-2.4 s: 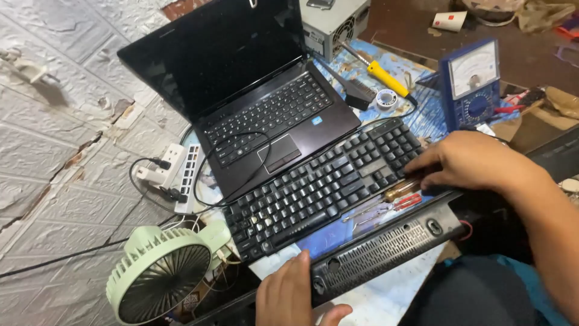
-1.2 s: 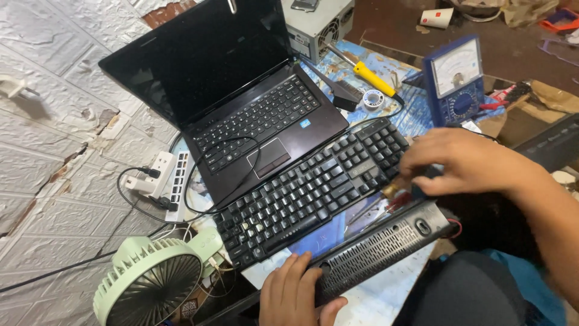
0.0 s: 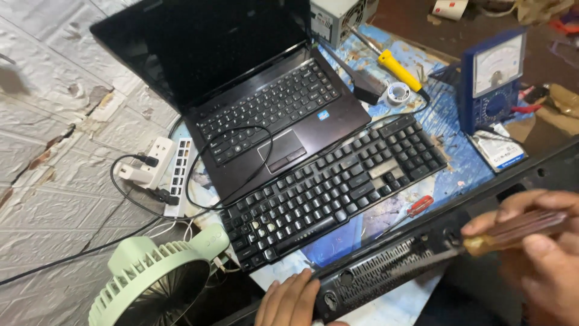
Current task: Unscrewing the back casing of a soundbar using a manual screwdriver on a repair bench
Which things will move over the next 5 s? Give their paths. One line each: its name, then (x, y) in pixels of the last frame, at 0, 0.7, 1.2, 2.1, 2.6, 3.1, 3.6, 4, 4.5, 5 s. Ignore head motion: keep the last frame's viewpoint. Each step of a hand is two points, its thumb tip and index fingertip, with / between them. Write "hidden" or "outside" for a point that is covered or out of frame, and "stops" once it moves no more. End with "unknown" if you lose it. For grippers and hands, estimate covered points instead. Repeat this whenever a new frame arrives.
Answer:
long black soundbar: (389, 265) (374, 270) (342, 288) (351, 299) (328, 306) (324, 325) (325, 308) (305, 318) outside outside
large amber-handled screwdriver: (479, 245) (409, 286) outside outside outside outside outside outside outside outside
left hand: (341, 316)/(320, 283) outside/(279, 320) outside outside outside outside outside outside outside outside
right hand: (537, 243)/(540, 203) (455, 294)/(467, 256) outside/(405, 308) outside outside outside outside outside outside outside

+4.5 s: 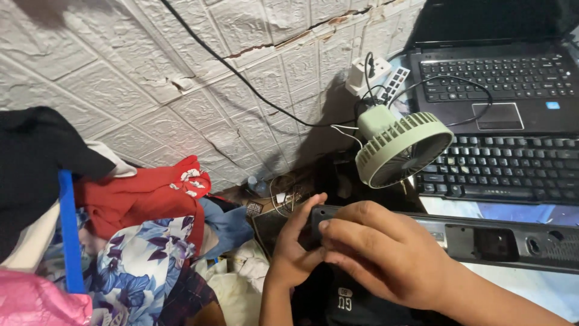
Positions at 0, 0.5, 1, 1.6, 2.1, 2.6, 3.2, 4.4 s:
long black soundbar: (470, 241) (469, 242) (478, 242) (494, 241) (503, 241) (331, 228) (431, 242) (495, 247)
large amber-handled screwdriver: (326, 243) (329, 224) (333, 206) hidden hidden (332, 212) (452, 264) (518, 259)
left hand: (334, 242)/(321, 198) (330, 241)/(318, 196) (339, 249)/(321, 199) (340, 247)/(320, 199) (339, 248)/(320, 200) (330, 257)/(317, 195) (343, 256)/(324, 223) (343, 242)/(340, 230)
right hand: (336, 260)/(325, 226) (334, 268)/(303, 256) (346, 215)/(332, 188) (316, 222)/(314, 207) (316, 222)/(343, 219) (394, 255)/(333, 230) (500, 290)/(489, 273) (546, 278)/(533, 264)

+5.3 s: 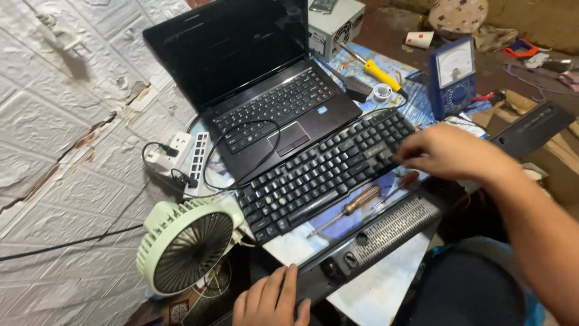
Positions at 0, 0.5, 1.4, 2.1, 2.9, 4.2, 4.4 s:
long black soundbar: (394, 228) (396, 229) (307, 281) (300, 291) (300, 295) (315, 286) (315, 286)
small red-handled screwdriver: (403, 184) (402, 185) (337, 262) (300, 304) outside hidden hidden
left hand: (308, 300)/(295, 267) (294, 283)/(285, 265) outside outside outside (174, 286)/(147, 244) (166, 285)/(139, 244)
right hand: (409, 164)/(400, 164) (419, 185)/(405, 176) (346, 269)/(333, 263) outside outside outside outside

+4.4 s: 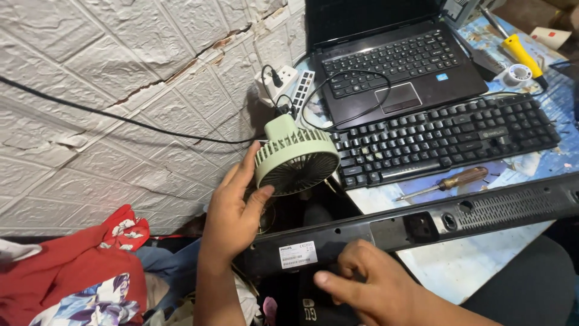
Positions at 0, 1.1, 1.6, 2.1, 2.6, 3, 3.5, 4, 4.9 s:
left hand: (270, 187)/(255, 143) (335, 267)/(352, 234) (338, 266)/(331, 271) (333, 267)/(346, 260) (337, 259)/(339, 261) (339, 260)/(343, 264) (329, 263)/(341, 261) (337, 258)/(335, 263) (339, 260)/(348, 260)
right hand: (335, 289)/(318, 274) (347, 283)/(331, 274) (346, 284)/(332, 281) (360, 271)/(339, 272) (350, 308)/(331, 277) (353, 309)/(336, 269) (350, 307)/(330, 278) (343, 285)/(332, 264) (368, 269)/(338, 264)

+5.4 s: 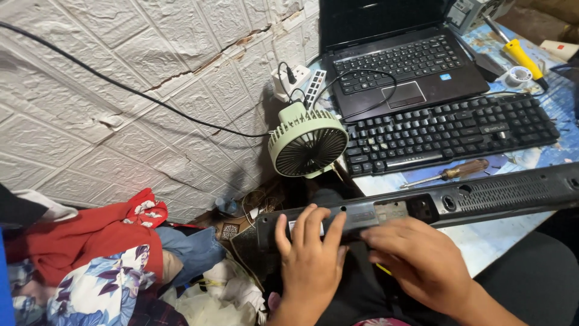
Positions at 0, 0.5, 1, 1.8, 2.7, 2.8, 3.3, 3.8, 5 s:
long black soundbar: (427, 206) (429, 207) (432, 205) (485, 188) (425, 201) (425, 201) (390, 219) (385, 221) (391, 219)
small red-handled screwdriver: hidden (375, 265) (364, 254) (478, 283) (502, 201) (449, 201) hidden hidden hidden
left hand: (345, 247)/(343, 215) (351, 235)/(342, 217) (354, 236)/(348, 223) (381, 216)/(382, 217) (316, 239)/(324, 231) (241, 260)/(251, 254) (277, 259)/(253, 217) (275, 253)/(253, 221) (270, 247)/(271, 243)
right hand: (373, 258)/(367, 239) (380, 286)/(386, 282) (374, 288)/(369, 263) (451, 271)/(456, 269) (487, 207)/(484, 193) (440, 216)/(467, 175) (274, 248)/(270, 229) (256, 263)/(249, 247) (284, 262)/(270, 260)

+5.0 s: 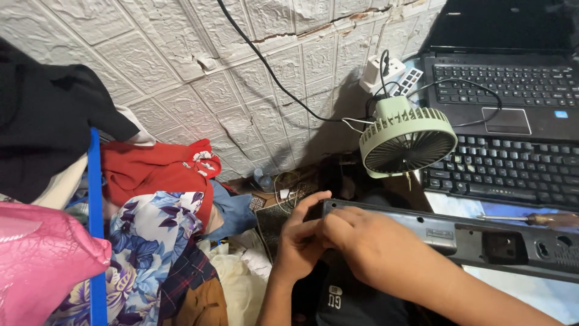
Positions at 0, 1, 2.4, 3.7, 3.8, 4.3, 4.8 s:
left hand: (332, 231)/(336, 227) (338, 244)/(335, 236) (336, 241)/(337, 236) (336, 238)/(331, 240) (339, 239)/(337, 233) (336, 240)/(346, 237) (338, 236)/(334, 239)
right hand: (348, 251)/(337, 244) (323, 252)/(324, 241) (329, 270)/(317, 244) (341, 246)/(318, 244) (333, 257)/(323, 251) (347, 242)/(317, 242) (350, 234)/(321, 248)

